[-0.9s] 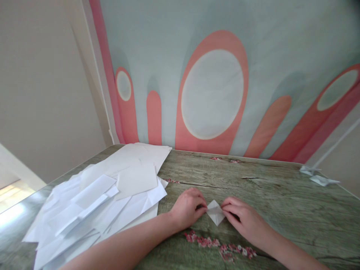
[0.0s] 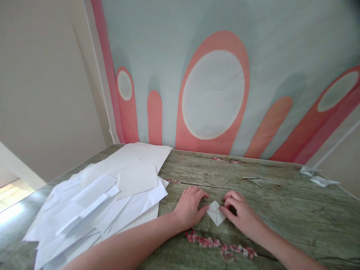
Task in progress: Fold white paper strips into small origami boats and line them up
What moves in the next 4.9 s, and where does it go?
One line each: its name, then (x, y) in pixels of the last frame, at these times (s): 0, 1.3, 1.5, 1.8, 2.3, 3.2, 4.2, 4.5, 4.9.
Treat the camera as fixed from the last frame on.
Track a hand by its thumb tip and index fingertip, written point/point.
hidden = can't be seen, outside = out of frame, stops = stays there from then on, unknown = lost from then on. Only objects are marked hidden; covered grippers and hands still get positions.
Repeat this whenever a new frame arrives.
left hand: (208, 208)/(209, 200) (218, 227)/(221, 212) (219, 227)/(220, 213) (217, 222)/(218, 207) (216, 220)/(216, 207) (216, 221)/(217, 206) (212, 219)/(205, 209) (211, 222)/(205, 215) (208, 216)/(205, 216)
right hand: (222, 207)/(227, 212) (222, 207)/(226, 212) (224, 205)/(226, 210) (229, 213)/(218, 212) (229, 215)/(219, 210) (229, 213)/(217, 207) (229, 212)/(219, 208) (230, 212)/(220, 208) (228, 210)/(221, 210)

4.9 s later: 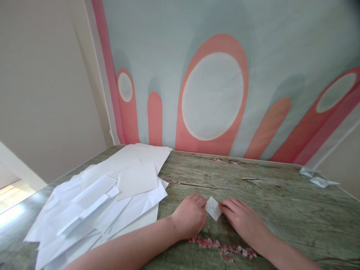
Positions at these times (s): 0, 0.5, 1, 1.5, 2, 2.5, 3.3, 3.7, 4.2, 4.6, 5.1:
small folded white origami paper: (213, 208) (213, 208) (214, 208) (215, 208) (215, 208) (212, 206) (216, 231) (220, 214) (216, 211) (213, 207) (213, 207)
left hand: (207, 216)/(204, 216) (208, 214)/(206, 214) (208, 213)/(207, 212) (206, 210)/(208, 211) (211, 212)/(210, 211) (211, 200)/(211, 193) (217, 214)/(218, 207) (212, 205)/(214, 202) (210, 215)/(212, 215) (211, 215)/(210, 216) (209, 210)/(207, 212)
right hand: (228, 211)/(220, 210) (225, 212)/(217, 208) (225, 212)/(214, 207) (226, 209)/(217, 204) (222, 209)/(220, 211) (222, 220)/(216, 199) (223, 224)/(216, 224) (225, 215)/(220, 215) (224, 213)/(221, 218) (222, 214)/(218, 216) (220, 208)/(222, 215)

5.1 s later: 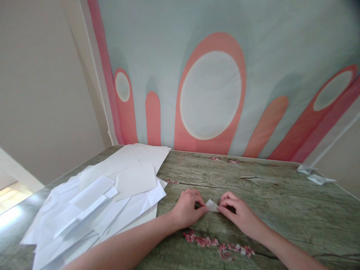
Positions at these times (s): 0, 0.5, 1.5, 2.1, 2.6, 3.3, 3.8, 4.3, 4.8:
left hand: (208, 210)/(206, 211) (207, 205)/(203, 207) (206, 205)/(203, 202) (207, 205)/(210, 205) (207, 217)/(210, 208) (207, 217)/(210, 209) (204, 221)/(210, 208) stops
right hand: (219, 207)/(221, 214) (219, 207)/(222, 213) (219, 206)/(223, 210) (219, 205)/(223, 210) (219, 204)/(223, 210) (218, 215)/(210, 210) (225, 212)/(219, 215) (226, 210)/(216, 207) (218, 216)/(211, 212)

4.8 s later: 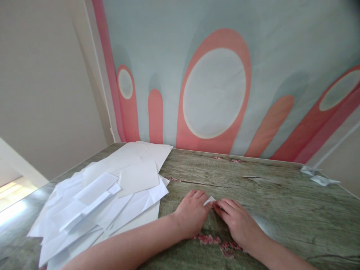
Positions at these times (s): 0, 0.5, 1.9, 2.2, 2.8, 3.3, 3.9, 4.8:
small folded white origami paper: (211, 201) (211, 201) (212, 202) (212, 202) (214, 202) (212, 203) (216, 205) (216, 209)
left hand: (208, 218)/(214, 204) (208, 218)/(214, 202) (205, 219)/(202, 214) (204, 219)/(202, 216) (208, 208)/(214, 201) (211, 211)/(211, 204) (211, 208)/(217, 206) (212, 213)/(219, 204)
right hand: (220, 214)/(213, 210) (222, 214)/(213, 208) (226, 209)/(218, 209) (229, 210)/(222, 211) (231, 214)/(220, 210) (224, 211)/(217, 208) (219, 212)/(216, 205) (221, 210)/(212, 202)

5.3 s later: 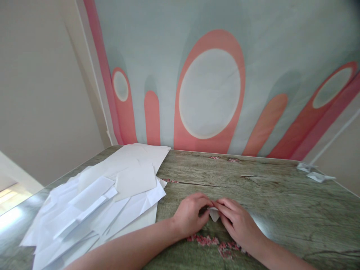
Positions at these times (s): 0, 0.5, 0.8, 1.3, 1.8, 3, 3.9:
left hand: (209, 213)/(216, 209) (209, 214)/(211, 215) (206, 220)/(212, 214) (209, 224)/(215, 214) (210, 225)/(216, 214) (203, 228)/(214, 217) (211, 219)/(211, 220)
right hand: (222, 213)/(209, 204) (220, 216)/(210, 209) (225, 223)/(210, 214) (236, 237)/(211, 218) (247, 242)/(212, 223) (249, 251)/(214, 226) (221, 223)/(214, 222)

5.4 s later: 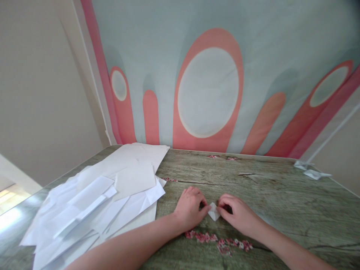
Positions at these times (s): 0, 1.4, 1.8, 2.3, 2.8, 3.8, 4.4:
left hand: (210, 208)/(206, 207) (210, 207)/(213, 208) (210, 221)/(215, 205) (217, 224)/(213, 203) (216, 228)/(212, 205) (215, 226)/(211, 205) (214, 224)/(210, 206)
right hand: (220, 207)/(222, 213) (218, 207)/(216, 207) (218, 206)/(216, 207) (224, 212)/(217, 210) (226, 211)/(216, 207) (231, 214)/(220, 208) (230, 212)/(220, 209)

